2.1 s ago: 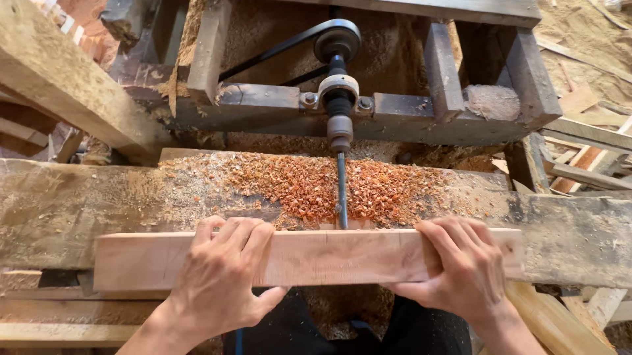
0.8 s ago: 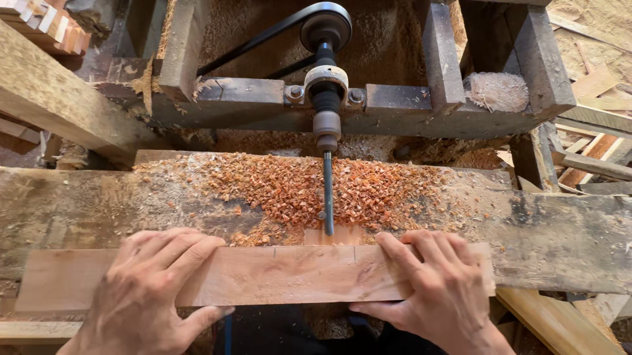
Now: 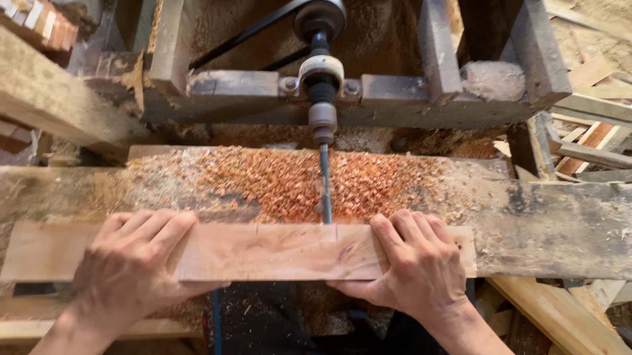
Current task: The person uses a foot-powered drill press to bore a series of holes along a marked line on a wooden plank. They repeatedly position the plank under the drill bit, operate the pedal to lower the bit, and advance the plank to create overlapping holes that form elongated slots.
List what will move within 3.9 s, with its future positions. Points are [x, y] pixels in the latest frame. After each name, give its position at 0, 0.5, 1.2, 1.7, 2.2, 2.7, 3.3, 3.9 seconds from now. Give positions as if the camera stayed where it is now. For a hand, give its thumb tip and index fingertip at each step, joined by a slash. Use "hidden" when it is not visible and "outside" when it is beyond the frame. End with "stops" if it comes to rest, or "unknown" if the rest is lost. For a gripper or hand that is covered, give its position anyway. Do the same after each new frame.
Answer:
pale wooden plank with pencil marks: [242, 251] [257, 253] [246, 242] [255, 251] [257, 251] [256, 250] stops
left hand: [224, 288]/[191, 219] [232, 292]/[197, 223] [229, 284]/[189, 219] [234, 289]/[200, 224] [238, 283]/[197, 226] [242, 283]/[200, 224] stops
right hand: [335, 282]/[378, 224] [340, 283]/[381, 228] [344, 259]/[375, 213] [344, 280]/[384, 226] [343, 277]/[382, 221] [344, 274]/[383, 214] [344, 270]/[384, 210] [345, 268]/[382, 203]

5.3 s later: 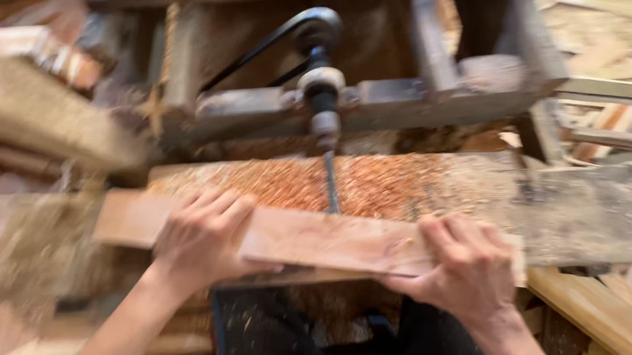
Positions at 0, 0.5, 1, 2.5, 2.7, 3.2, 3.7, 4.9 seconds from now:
pale wooden plank with pencil marks: [306, 240] [276, 267] [265, 267] [287, 245] [287, 251] [318, 250] [276, 265] [288, 232]
left hand: [279, 269]/[247, 210] [269, 296]/[222, 245] [260, 297]/[209, 248] [268, 275]/[229, 221] [269, 264]/[226, 216] [303, 282]/[262, 224] [273, 295]/[230, 246] [266, 270]/[226, 217]
right hand: [382, 274]/[425, 229] [366, 268]/[398, 206] [357, 271]/[386, 204] [370, 270]/[405, 221] [370, 275]/[410, 223] [403, 268]/[438, 217] [377, 273]/[406, 203] [363, 265]/[404, 216]

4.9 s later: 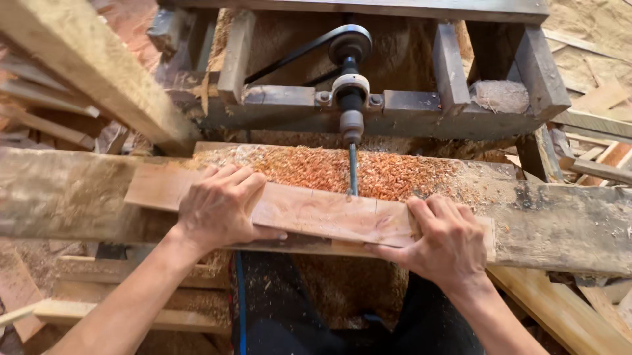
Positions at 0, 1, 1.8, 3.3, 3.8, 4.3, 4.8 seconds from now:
pale wooden plank with pencil marks: [308, 212] [342, 220] [312, 223] [343, 221] [312, 220] [310, 214] [322, 226]
left hand: [286, 242]/[256, 192] [311, 243]/[278, 195] [303, 253]/[267, 205] [325, 250]/[284, 206] [304, 249]/[265, 209] [290, 243]/[255, 203] [293, 251]/[274, 202]
right hand: [371, 250]/[412, 210] [392, 259]/[432, 217] [384, 250]/[417, 198] [403, 252]/[444, 211] [387, 250]/[423, 205] [369, 247]/[406, 198] [389, 260]/[426, 217]

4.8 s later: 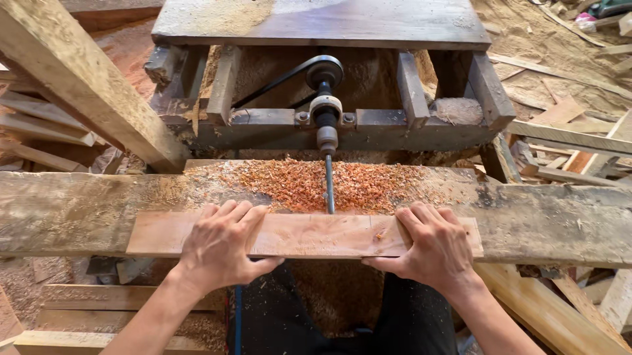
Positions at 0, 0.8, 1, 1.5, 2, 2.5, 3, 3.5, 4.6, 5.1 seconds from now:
pale wooden plank with pencil marks: [305, 236] [287, 237] [287, 237] [307, 230] [383, 234] [424, 236] [404, 239] [406, 236] [419, 235] [416, 233]
left hand: [278, 260]/[259, 215] [266, 252]/[248, 232] [263, 250]/[247, 231] [227, 243]/[199, 214] [240, 249]/[224, 219] [280, 251]/[266, 226] [273, 237]/[266, 234] [244, 231]/[250, 214] [250, 236]/[256, 235] [245, 237]/[254, 231]
right hand: [369, 264]/[400, 222] [378, 242]/[401, 228] [379, 241]/[401, 228] [394, 243]/[422, 220] [472, 248]/[502, 222] [377, 261]/[398, 219] [384, 268]/[391, 213] [360, 272]/[382, 213] [369, 265]/[389, 224] [371, 266]/[387, 219]

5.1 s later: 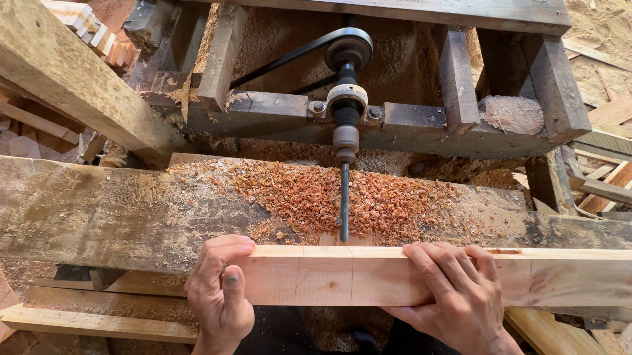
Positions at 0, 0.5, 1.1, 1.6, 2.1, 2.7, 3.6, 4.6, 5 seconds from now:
pale wooden plank with pencil marks: [449, 276] [450, 272] [451, 279] [450, 277] [449, 265] [434, 248] [433, 246] [462, 279] [462, 280]
left hand: [234, 263]/[247, 248] [222, 243]/[245, 231] [224, 212]/[243, 204] [223, 196]/[238, 188] [221, 198]/[241, 193] [228, 197]/[246, 192] [231, 197]/[247, 192] [267, 276]/[259, 250] [269, 285]/[257, 255]
right hand: [384, 297]/[411, 247] [374, 297]/[405, 237] [366, 295]/[406, 243] [362, 292]/[406, 241] [368, 290]/[403, 231] [368, 277]/[405, 219] [366, 269]/[406, 216] [390, 283]/[432, 254] [389, 293]/[432, 263]

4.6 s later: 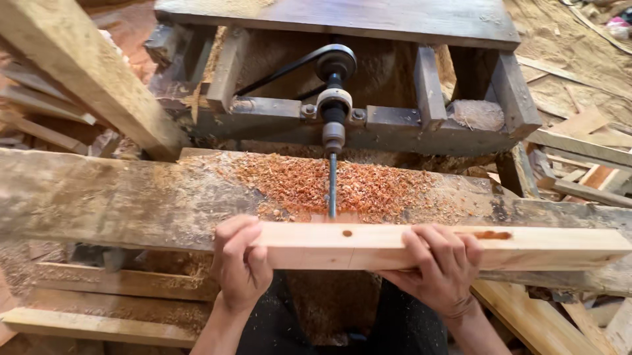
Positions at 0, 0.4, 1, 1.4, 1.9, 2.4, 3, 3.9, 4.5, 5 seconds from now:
pale wooden plank with pencil marks: [433, 248] [432, 247] [433, 254] [451, 250] [451, 244] [446, 238] [443, 236] [439, 243] [441, 238] [449, 254]
left hand: [265, 245]/[257, 226] [266, 254]/[256, 231] [268, 257]/[260, 236] [280, 220]/[287, 230] [268, 219]/[288, 216] [267, 221]/[282, 208] [270, 213]/[281, 202] [273, 194]/[281, 189] [271, 198]/[281, 197] [277, 250]/[277, 240]
right hand: [375, 264]/[409, 232] [374, 272]/[409, 239] [380, 275]/[415, 248] [405, 278]/[428, 228] [394, 273]/[420, 224] [395, 272]/[423, 222] [393, 271]/[422, 220] [395, 275]/[425, 225] [392, 264]/[421, 218] [393, 283]/[431, 247]

